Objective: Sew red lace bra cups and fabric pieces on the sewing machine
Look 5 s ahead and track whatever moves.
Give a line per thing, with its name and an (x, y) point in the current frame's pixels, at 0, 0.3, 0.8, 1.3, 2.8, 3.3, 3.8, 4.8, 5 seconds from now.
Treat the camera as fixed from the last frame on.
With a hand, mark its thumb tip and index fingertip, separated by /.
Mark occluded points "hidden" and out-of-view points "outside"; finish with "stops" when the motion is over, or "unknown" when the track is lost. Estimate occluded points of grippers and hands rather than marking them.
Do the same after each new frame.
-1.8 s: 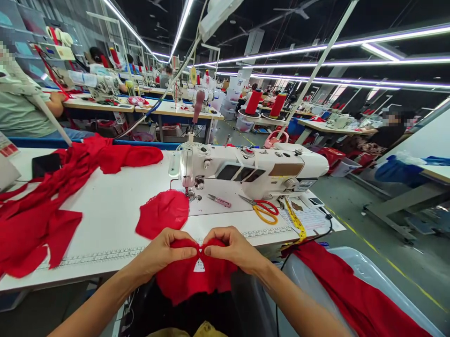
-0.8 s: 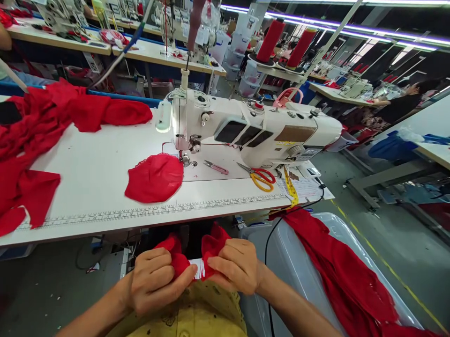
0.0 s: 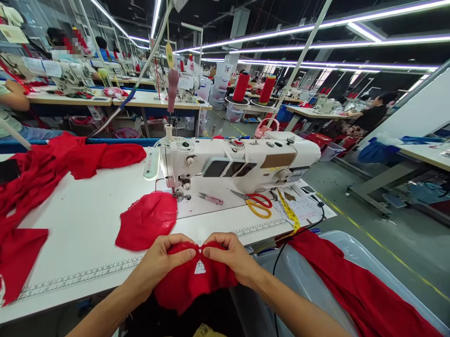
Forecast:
joined pair of red lace bra cups with white center: (197, 276) (201, 269) (204, 265) (197, 259) (198, 263) (188, 270) (189, 274) (187, 267) (186, 266)
pink thread snips: (212, 198) (212, 198) (212, 198) (210, 199) (216, 234) (232, 203) stops
left hand: (200, 248)/(195, 251) (190, 243)/(195, 248) (199, 242)/(194, 247) (195, 232)/(195, 236) (197, 241)/(200, 246) (187, 239)/(190, 240) (191, 246)/(192, 255) (192, 243)/(189, 247) (190, 243)/(188, 247)
right hand: (202, 252)/(205, 253) (205, 246)/(207, 248) (205, 244)/(206, 245) (214, 203)/(209, 201) (210, 229)/(221, 241) (197, 243)/(195, 240) (195, 253)/(198, 249) (197, 240)/(198, 241) (195, 239)/(196, 241)

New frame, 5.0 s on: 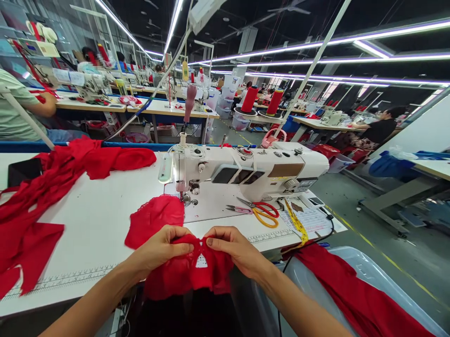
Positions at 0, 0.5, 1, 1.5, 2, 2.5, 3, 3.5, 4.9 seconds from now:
joined pair of red lace bra cups with white center: (195, 269) (202, 277) (199, 312) (198, 292) (198, 287) (201, 276) (197, 272) (197, 275) (207, 274)
scissors with red and yellow handles: (261, 212) (261, 212) (261, 212) (261, 212) (261, 212) (261, 212) (261, 212) (259, 211) (223, 243)
left hand: (199, 246)/(196, 250) (191, 268)/(199, 269) outside (193, 277)/(195, 288) (205, 266)/(200, 275) (202, 247)/(200, 257) (199, 245)/(200, 252) (201, 248)/(201, 258) (187, 256)/(200, 251)
right hand: (205, 242)/(205, 245) (212, 265)/(205, 268) (227, 324)/(224, 336) (205, 293)/(209, 283) (205, 263)/(208, 269) (240, 221)/(233, 217) (262, 214)/(255, 210) (270, 215)/(264, 210) (208, 260)/(218, 250)

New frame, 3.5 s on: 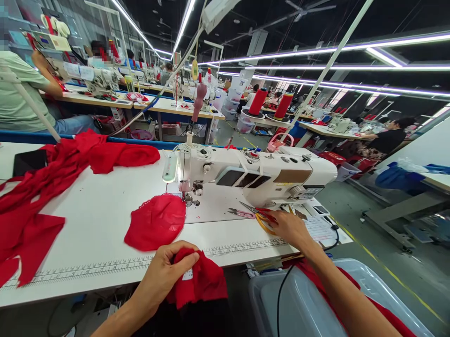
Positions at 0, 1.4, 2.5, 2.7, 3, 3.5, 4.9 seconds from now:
joined pair of red lace bra cups with white center: (197, 279) (207, 280) (195, 292) (196, 292) (197, 292) (193, 285) (193, 286)
scissors with red and yellow handles: (262, 216) (226, 248) (229, 265) (230, 265) (230, 265) (243, 234) (252, 218)
left hand: (203, 251)/(201, 261) (187, 259)/(201, 254) (188, 260)/(197, 260) (190, 260)/(198, 261) (191, 262)/(200, 263) (185, 252)/(188, 257) (197, 259)/(196, 265)
right hand: (273, 220)/(267, 215) (209, 265)/(219, 254) (236, 257)/(240, 261) (238, 255)/(239, 260) (235, 257)/(239, 261) (231, 240)/(247, 241) (254, 221)/(252, 215)

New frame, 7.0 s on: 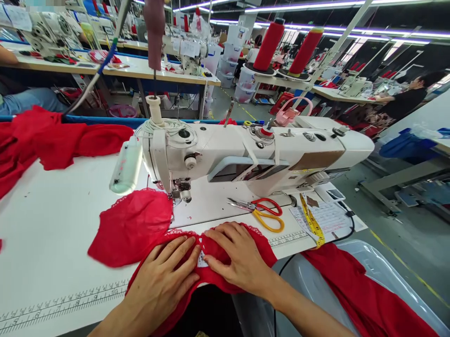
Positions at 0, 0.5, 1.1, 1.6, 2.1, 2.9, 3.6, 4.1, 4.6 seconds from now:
joined pair of red lace bra cups with white center: (202, 257) (203, 259) (204, 261) (203, 263) (203, 264) (202, 275) (200, 292) (200, 310) outside
left hand: (197, 268)/(202, 249) (197, 267)/(202, 250) (205, 274)/(205, 250) (205, 279)/(205, 250) (203, 278)/(206, 250) (193, 241)/(195, 231) (210, 269)/(211, 270) (213, 288)/(209, 292) outside
right hand: (208, 254)/(204, 236) (212, 243)/(203, 233) (205, 227)/(206, 233) (208, 248)/(199, 243) (207, 237)/(203, 240) (211, 237)/(206, 237) (216, 274)/(213, 268) (215, 279)/(217, 285) outside

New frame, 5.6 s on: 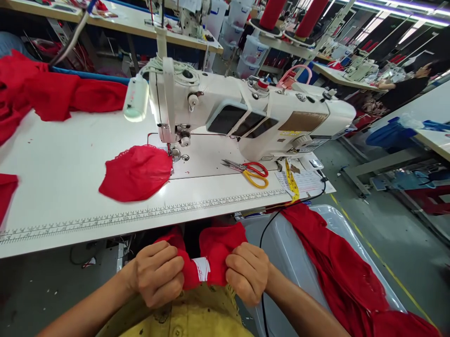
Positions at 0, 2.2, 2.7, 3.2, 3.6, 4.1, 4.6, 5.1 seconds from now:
joined pair of red lace bra cups with white center: (202, 260) (332, 241) (330, 222) hidden hidden hidden hidden hidden
single red lace bra cup: (136, 173) (136, 173) (136, 173) (136, 173) (130, 171) (132, 163) stops
left hand: (177, 271)/(172, 282) (286, 236)/(290, 231) unknown
right hand: (233, 268)/(229, 283) (375, 275)/(371, 262) unknown

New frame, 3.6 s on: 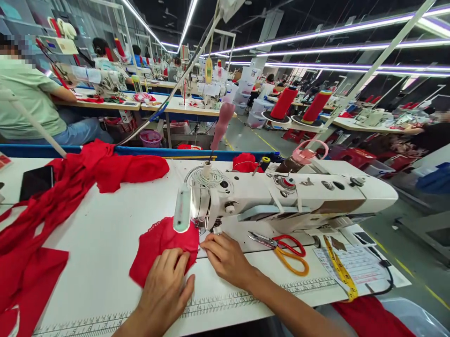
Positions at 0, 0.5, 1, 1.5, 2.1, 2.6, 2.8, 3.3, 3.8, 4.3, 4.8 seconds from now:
single red lace bra cup: (163, 248) (166, 240) (165, 242) (166, 240) (166, 240) (166, 241) (166, 240) (167, 239) (166, 240) (166, 241) (164, 244)
left hand: (188, 269)/(191, 257) (184, 230)/(185, 234) (187, 245)/(195, 248) (189, 245)/(192, 245) (181, 244)/(196, 240) (188, 248)/(196, 248) (191, 247)/(197, 249) (189, 246)/(198, 242) (190, 248)/(198, 247) (189, 249)/(200, 248) (199, 257)/(202, 248)
right hand: (210, 246)/(201, 247) (215, 247)/(198, 240) (214, 256)/(198, 252) (212, 255)/(200, 247) (211, 253)/(200, 249) (209, 253)/(200, 252) (209, 254)/(201, 253) (210, 254)/(200, 252) (210, 255)/(202, 254) (210, 256)/(201, 252) (207, 254)/(202, 255)

